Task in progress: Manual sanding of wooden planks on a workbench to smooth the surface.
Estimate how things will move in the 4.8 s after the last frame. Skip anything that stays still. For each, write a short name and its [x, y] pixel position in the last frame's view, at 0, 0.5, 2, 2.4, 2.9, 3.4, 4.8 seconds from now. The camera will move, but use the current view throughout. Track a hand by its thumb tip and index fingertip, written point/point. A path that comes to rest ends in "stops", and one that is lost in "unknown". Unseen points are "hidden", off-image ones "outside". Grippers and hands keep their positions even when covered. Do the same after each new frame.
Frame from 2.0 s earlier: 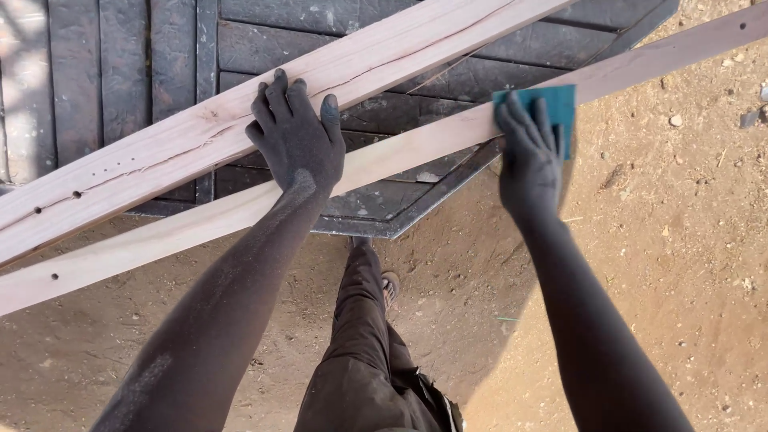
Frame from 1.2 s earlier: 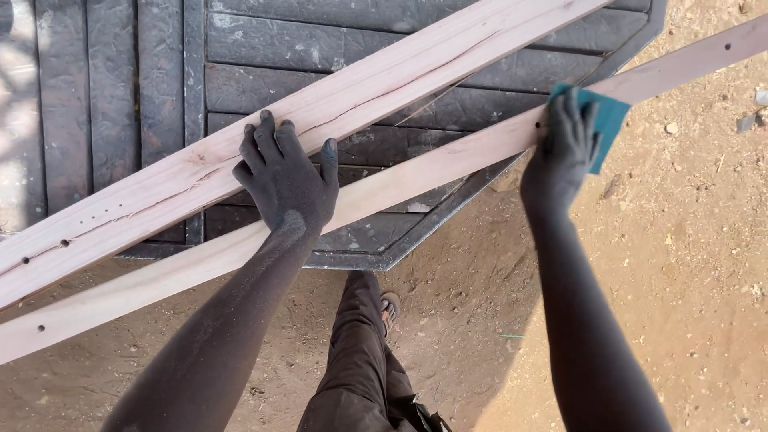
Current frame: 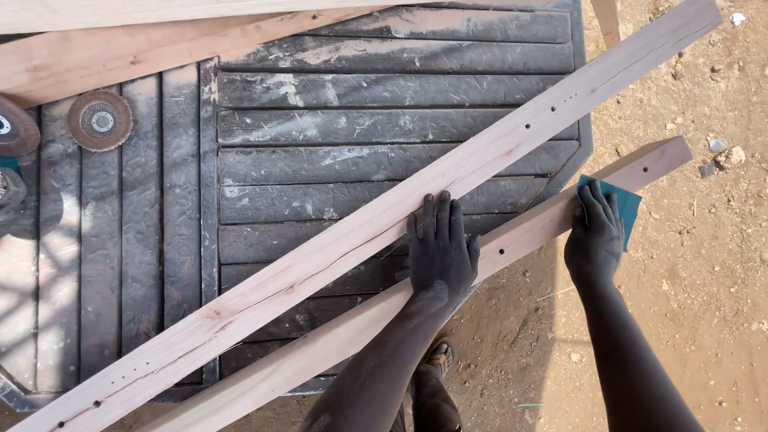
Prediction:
teal-backed sandpaper sheet: [612, 209] [517, 240] hidden [602, 219] [574, 236] [676, 181] [553, 241]
left hand: [474, 237]/[456, 205] [469, 233]/[446, 200] [453, 232]/[429, 211] [450, 233]/[430, 211] [456, 231]/[439, 213] stops
right hand: [571, 213]/[573, 192] [483, 270]/[484, 231] [641, 200]/[640, 179] [573, 246]/[560, 227] [541, 254]/[540, 230] [626, 181]/[637, 158] [541, 275]/[523, 252]

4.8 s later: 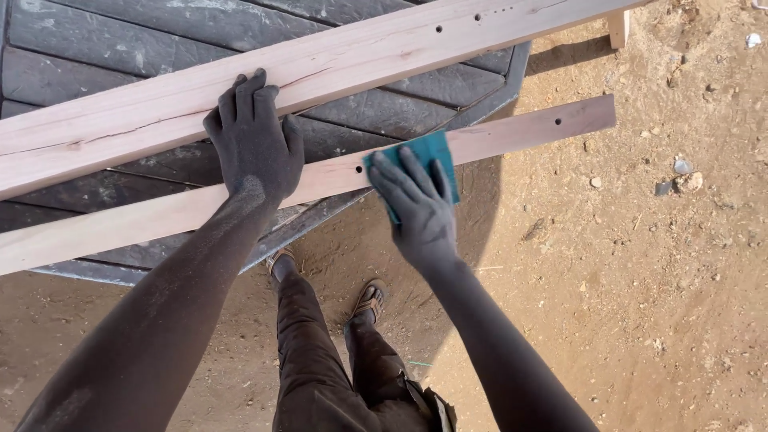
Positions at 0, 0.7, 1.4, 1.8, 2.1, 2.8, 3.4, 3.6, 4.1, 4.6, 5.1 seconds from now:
teal-backed sandpaper sheet: [415, 172] [565, 152] [514, 172] [510, 171] [393, 200] [565, 140] [414, 170] [629, 128] [396, 155] [544, 144] [483, 157]
right hand: [394, 210]/[374, 174] [520, 162]/[520, 134] [471, 179]/[472, 150] [462, 181]/[458, 155] [377, 237]/[351, 190] [516, 156]/[515, 127] [393, 207]/[380, 181] [608, 146]/[608, 134] [362, 178]/[360, 148] [496, 156]/[503, 130] [432, 173]/[435, 145]

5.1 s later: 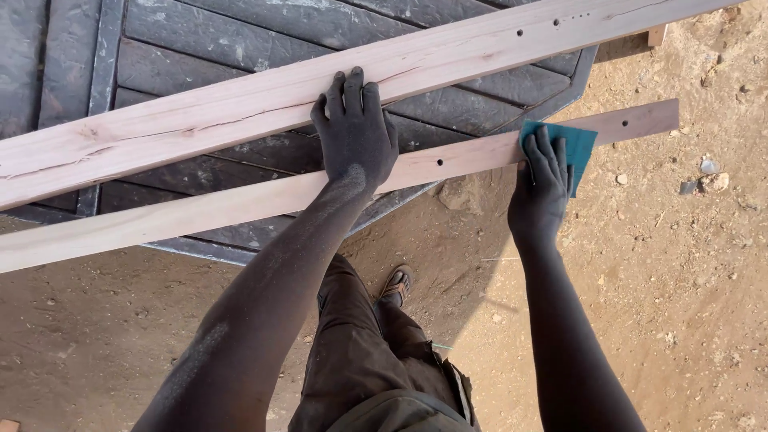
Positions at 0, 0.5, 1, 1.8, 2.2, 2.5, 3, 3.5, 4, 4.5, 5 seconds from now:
teal-backed sandpaper sheet: [564, 152] [486, 164] [490, 159] [362, 195] [359, 203] [357, 202] [307, 215] [346, 209] [340, 195] [327, 192] [333, 193]
narrow pale wooden plank with drilled holes: [306, 191] [267, 192] [263, 199] [268, 196] [266, 193] [259, 197] [257, 188] [259, 196] [261, 189] [267, 186] [269, 184]
left hand: [383, 112]/[370, 84] [279, 203]/[264, 160] [242, 223]/[228, 183] [263, 200]/[234, 182] [265, 200]/[235, 185] [263, 196]/[236, 182] [250, 174]/[243, 175] [249, 176]/[241, 174] [249, 174]/[241, 171] [256, 167]/[249, 168] [256, 168]/[250, 167]
right hand: [511, 166]/[516, 140] [431, 177]/[436, 150] [442, 170]/[451, 145] [319, 186]/[335, 171] [312, 180]/[346, 174] [319, 180]/[352, 167] [277, 196]/[313, 176] [332, 186]/[363, 171] [323, 171]/[356, 158] [308, 185]/[331, 156] [311, 190]/[327, 162]

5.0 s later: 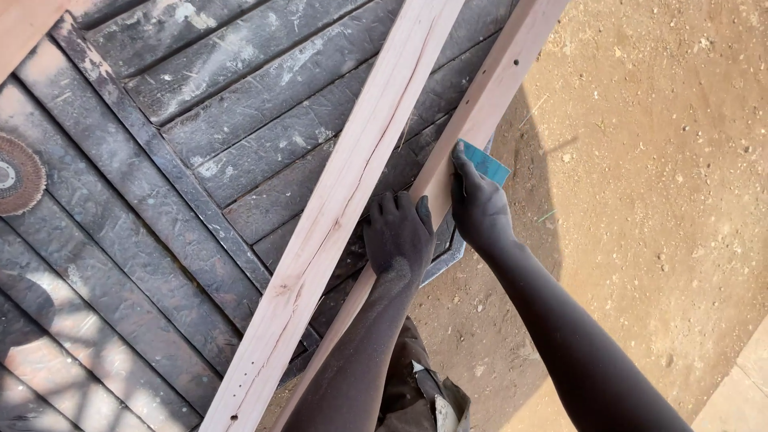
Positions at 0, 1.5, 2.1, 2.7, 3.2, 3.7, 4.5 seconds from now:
teal-backed sandpaper sheet: [482, 164] [536, 49] [501, 171] [569, 68] outside outside outside
narrow pale wooden plank with drilled holes: [425, 204] [433, 190] [429, 233] [452, 200] stops
left hand: [425, 198]/[407, 205] [455, 204]/[424, 172] [454, 214]/[430, 197] [493, 141]/[466, 145] stops
right hand: [461, 178]/[457, 149] [497, 51]/[504, 19] [465, 189]/[469, 157] [554, 95]/[548, 63] [597, 18]/outside outside outside

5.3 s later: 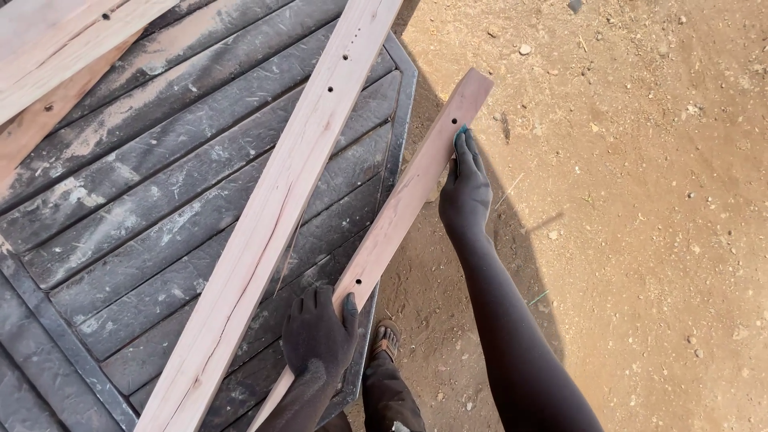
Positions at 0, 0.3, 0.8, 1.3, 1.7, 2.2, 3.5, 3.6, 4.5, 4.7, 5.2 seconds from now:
teal-backed sandpaper sheet: [464, 132] [471, 115] [472, 135] [419, 165] [396, 229] [454, 188] [406, 358] [407, 348] [367, 249] [356, 191] [373, 203]
narrow pale wooden plank with drilled holes: [300, 360] [298, 363] [307, 368] [304, 364] [303, 378] [299, 378] [250, 394] [253, 389] [281, 367] [278, 370] [279, 375]
left hand: [351, 295]/[331, 292] [350, 295]/[330, 292] [353, 296]/[331, 292] [354, 296]/[331, 295] [351, 297]/[331, 300] [370, 315]/[329, 295] [295, 354]/[247, 342] [300, 352]/[251, 338] [301, 289]/[295, 287] [303, 283]/[298, 283] [306, 284]/[301, 280]
right hand: [459, 159]/[463, 128] [469, 144]/[471, 113] [454, 153]/[441, 113] [408, 199]/[388, 179] [385, 253]/[374, 235] [461, 180]/[454, 168] [418, 350]/[410, 345] [421, 339]/[415, 331] [338, 272]/[326, 248] [360, 207]/[351, 191] [334, 224]/[330, 193]

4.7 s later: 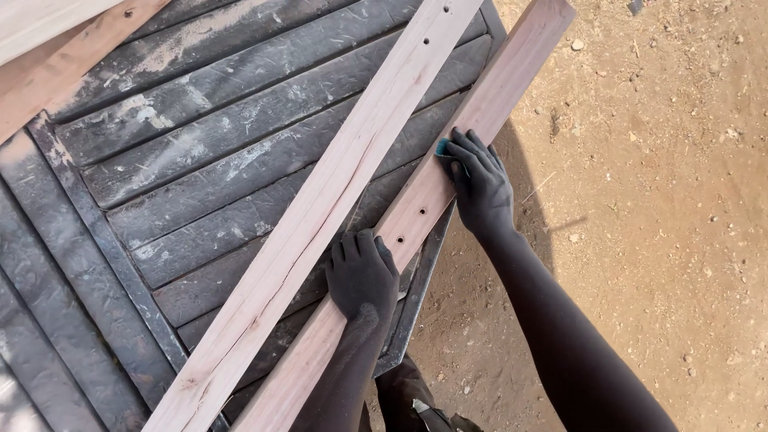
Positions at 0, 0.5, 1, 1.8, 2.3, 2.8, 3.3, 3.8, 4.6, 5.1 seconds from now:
teal-backed sandpaper sheet: [446, 149] [462, 164] [462, 161] [462, 118] [466, 91] [478, 104] [531, 28] [528, 66] [597, 5] [603, 12]
narrow pale wooden plank with drilled holes: [329, 322] [329, 326] [353, 289] stops
left hand: [379, 235]/[370, 236] [380, 237]/[372, 233] [407, 166]/[382, 137] [403, 168]/[388, 129] [404, 168]/[389, 129] [402, 165]/[388, 126] [401, 162]/[384, 125] [404, 160]/[386, 124] [402, 166]/[385, 130] [403, 164]/[388, 124]
right hand: [448, 166]/[442, 148] [414, 181]/[420, 147] [415, 174]/[422, 142] [436, 146]/[457, 102] [432, 110]/[452, 113] [444, 107]/[459, 87] [512, 45]/[524, 32] [506, 82]/[515, 61] [562, 1]/outside [555, 14]/outside

